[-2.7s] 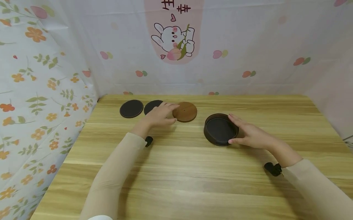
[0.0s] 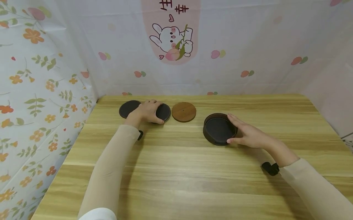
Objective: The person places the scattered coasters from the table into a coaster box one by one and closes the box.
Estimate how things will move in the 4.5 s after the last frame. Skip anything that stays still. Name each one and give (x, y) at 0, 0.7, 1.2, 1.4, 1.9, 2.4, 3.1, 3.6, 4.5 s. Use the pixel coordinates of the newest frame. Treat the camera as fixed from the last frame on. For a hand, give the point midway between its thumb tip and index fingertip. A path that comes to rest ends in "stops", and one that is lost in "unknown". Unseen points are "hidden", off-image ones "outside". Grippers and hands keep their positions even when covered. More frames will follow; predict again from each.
round black coaster: (161, 112) (168, 112) (179, 113) (184, 114) (195, 117) (209, 120) (220, 126) (223, 128) (222, 129)
left hand: (165, 112) (172, 113) (184, 113) (188, 115) (200, 119) (214, 122) (225, 128) (228, 128) (228, 129)

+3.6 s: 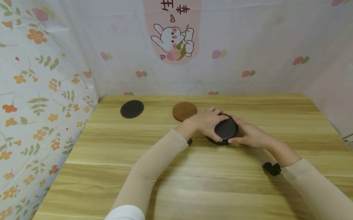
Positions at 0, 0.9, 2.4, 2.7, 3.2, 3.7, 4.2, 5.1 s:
left hand: (229, 129) (229, 129) (175, 114) (159, 111) (143, 108) (136, 106) (137, 108) (140, 108)

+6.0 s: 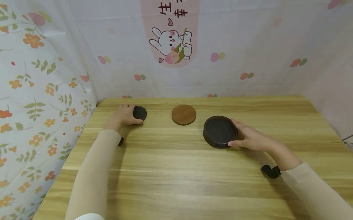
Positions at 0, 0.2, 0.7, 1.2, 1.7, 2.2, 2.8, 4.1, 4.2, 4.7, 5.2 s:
round black coaster: (137, 114) (137, 114) (140, 116) (146, 118) (154, 121) (165, 124) (179, 125) (211, 127) (213, 127) (219, 129) (223, 129)
left hand: (140, 113) (140, 113) (143, 115) (150, 118) (158, 121) (169, 124) (183, 126) (216, 129) (218, 129) (224, 130) (227, 131)

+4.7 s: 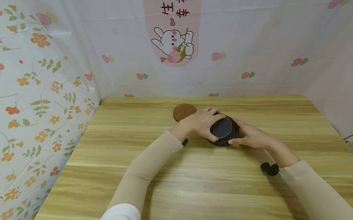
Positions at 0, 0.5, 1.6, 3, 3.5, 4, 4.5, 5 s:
round brown wooden lid: (185, 112) (185, 112) (185, 112) (186, 112) (188, 113) (190, 115) (188, 118) (189, 120)
left hand: (225, 128) (228, 129) (226, 126) (191, 112) (192, 114) (194, 116) (193, 119) (194, 120)

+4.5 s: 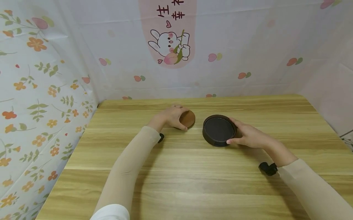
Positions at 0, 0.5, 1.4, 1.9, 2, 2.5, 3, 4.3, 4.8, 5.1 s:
round brown wooden lid: (185, 119) (187, 120) (196, 121) (209, 124) (211, 124) (220, 126) stops
left hand: (191, 119) (192, 121) (202, 123) (214, 125) (216, 126) (226, 127) (227, 129) (228, 130) (223, 129) (216, 128)

